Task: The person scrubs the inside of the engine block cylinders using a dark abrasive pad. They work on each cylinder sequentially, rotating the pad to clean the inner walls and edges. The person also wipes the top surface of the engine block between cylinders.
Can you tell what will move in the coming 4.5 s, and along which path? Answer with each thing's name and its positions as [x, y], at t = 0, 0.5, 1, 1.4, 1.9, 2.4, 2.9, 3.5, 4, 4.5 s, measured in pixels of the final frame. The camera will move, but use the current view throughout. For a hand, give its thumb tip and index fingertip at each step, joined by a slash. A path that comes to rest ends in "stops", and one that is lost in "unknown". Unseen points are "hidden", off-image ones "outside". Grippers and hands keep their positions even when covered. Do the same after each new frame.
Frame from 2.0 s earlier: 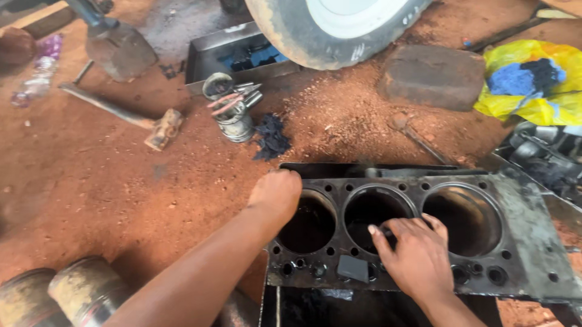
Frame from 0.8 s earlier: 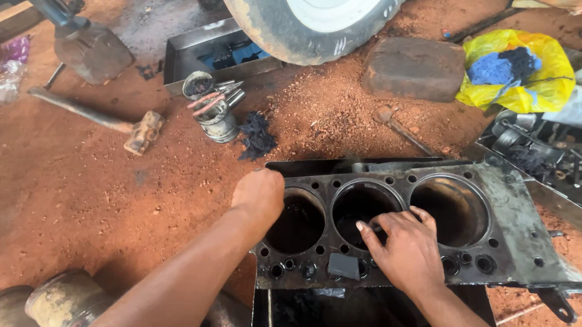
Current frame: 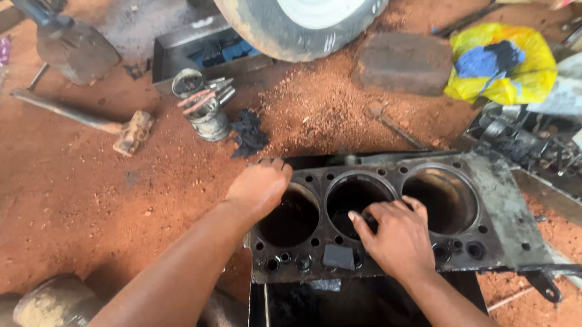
small dark folded abrasive pad: hidden hidden hidden hidden hidden hidden [271, 172] [253, 192] [236, 209] [258, 217]
small dark folded abrasive pad: [368, 219] [364, 224] [366, 219] [369, 220] [369, 217] [371, 215] [371, 217] [373, 215] [368, 217] [276, 226]
left hand: [275, 188]/[280, 177] [274, 196]/[279, 181] [266, 193]/[269, 183] [261, 189]/[262, 189] [276, 182]/[276, 182] [271, 194]/[269, 184] [269, 193]/[268, 183] [260, 203]/[253, 198] [242, 216]/[234, 216] [259, 213]/[254, 216]
right hand: [354, 216]/[370, 217] [348, 218]/[365, 218] [350, 218]/[367, 219] [353, 216]/[368, 218] [354, 216]/[370, 217] [356, 217]/[372, 217] [359, 215]/[374, 217] [360, 214]/[374, 212] [358, 214]/[370, 213] [265, 256]/[274, 211]

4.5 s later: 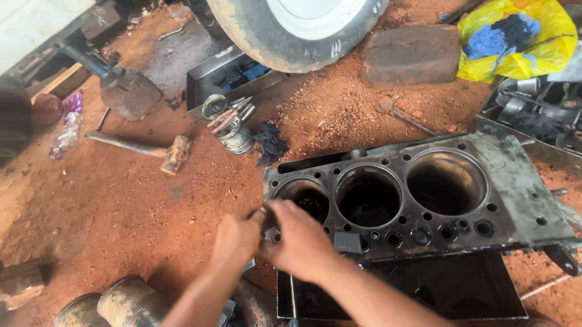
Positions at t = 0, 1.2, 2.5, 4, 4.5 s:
left hand: [261, 210]/[259, 214] [237, 222]/[246, 232] stops
right hand: [262, 245]/[269, 205] [253, 221]/[262, 221] [255, 218]/[262, 216] [261, 229]/[265, 231] [259, 219]/[262, 221]

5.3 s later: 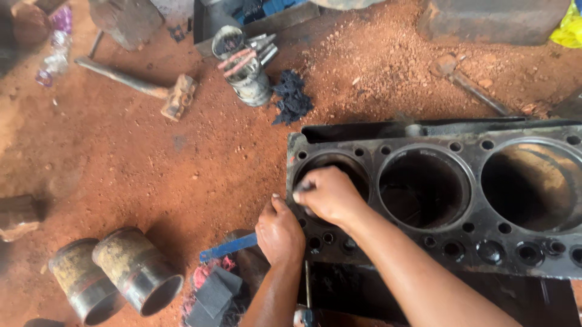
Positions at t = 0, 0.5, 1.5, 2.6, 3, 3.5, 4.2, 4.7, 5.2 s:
small dark folded abrasive pad: [304, 188] [302, 195] [300, 189] [300, 185] [311, 214] [317, 211] [311, 206] [312, 207] [321, 211]
right hand: [294, 195]/[299, 197] [295, 204]/[299, 205] [293, 201]/[299, 198] [293, 196]/[298, 191] [314, 223]/[315, 221] [314, 227]/[318, 218] [305, 221]/[310, 213] [313, 223]/[315, 215] [319, 228]/[318, 220]

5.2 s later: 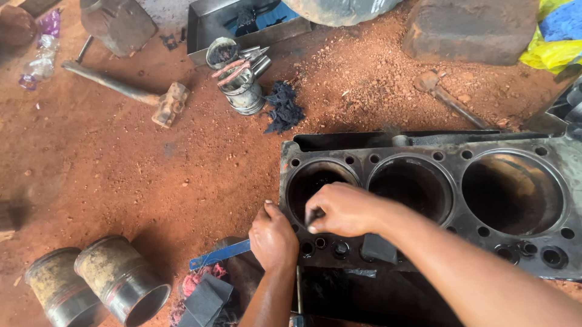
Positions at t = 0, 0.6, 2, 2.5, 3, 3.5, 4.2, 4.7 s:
small dark folded abrasive pad: [315, 215] [304, 210] [306, 176] [299, 183] [294, 187] [298, 210] [325, 227] [347, 170]
right hand: [313, 232]/[312, 225] [301, 225]/[302, 217] [292, 175]/[298, 177] [285, 189]/[290, 193] [286, 196]/[292, 194] [295, 219]/[296, 217] [329, 238]/[324, 233] [339, 182]/[338, 173]

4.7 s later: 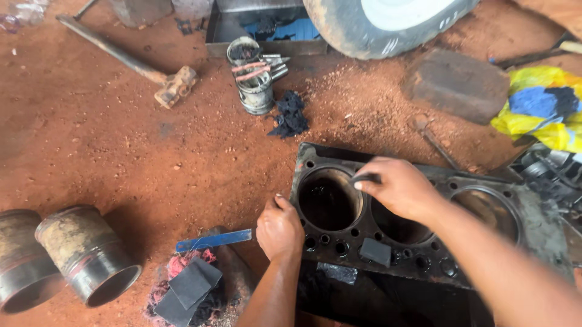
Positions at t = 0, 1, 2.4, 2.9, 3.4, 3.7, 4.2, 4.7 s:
small dark folded abrasive pad: hidden [361, 212] [354, 186] [347, 178] [338, 172] [360, 203] [355, 206] [357, 193]
small dark folded abrasive pad: [366, 179] [468, 153] [529, 203] [534, 213] [525, 216] [526, 231] [535, 231] [524, 227]
left hand: [279, 195]/[281, 203] [366, 217]/[360, 199] [369, 191]/[355, 187] [362, 182]/[351, 180] [351, 172]/[338, 172] [370, 200]/[358, 196] [366, 206]/[357, 200] [366, 187]/[361, 186]
right hand: [356, 188]/[356, 180] [446, 164]/[457, 155] [513, 220]/[517, 199] [520, 232]/[520, 207] [502, 234]/[501, 204] [508, 249]/[505, 219] [517, 249]/[507, 220] [514, 245]/[507, 214]

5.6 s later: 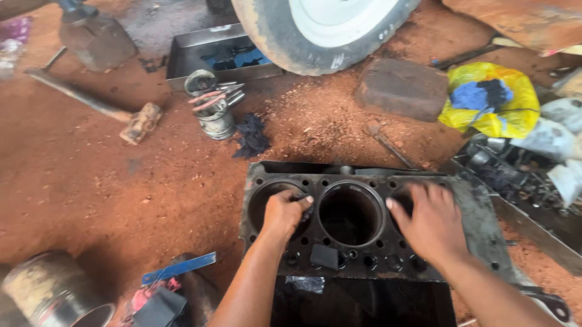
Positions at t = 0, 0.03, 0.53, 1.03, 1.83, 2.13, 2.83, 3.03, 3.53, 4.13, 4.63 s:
small dark folded abrasive pad: [301, 200] [302, 200] [297, 194] [279, 182] [281, 182] [290, 183] [303, 191] [307, 216] [307, 200] [306, 195] [296, 176]
small dark folded abrasive pad: [404, 203] [402, 205] [410, 205] [418, 204] [420, 207] [417, 206] stops
left hand: [310, 196]/[302, 193] [311, 197]/[303, 194] [307, 192]/[301, 191] [292, 174]/[288, 177] [292, 175]/[289, 178] [301, 180]/[296, 179] [312, 189]/[306, 192] [317, 218]/[313, 216] [312, 200]/[305, 196] [315, 197]/[306, 194] [309, 178]/[300, 181]
right hand: [388, 204]/[404, 184] [389, 206]/[405, 187] [397, 201]/[416, 200] [404, 198]/[424, 198] [404, 202]/[424, 201] [404, 200]/[424, 197] [405, 199]/[426, 199] [406, 199]/[427, 199] [404, 200]/[423, 199] [405, 198]/[425, 198] [408, 196]/[427, 198]

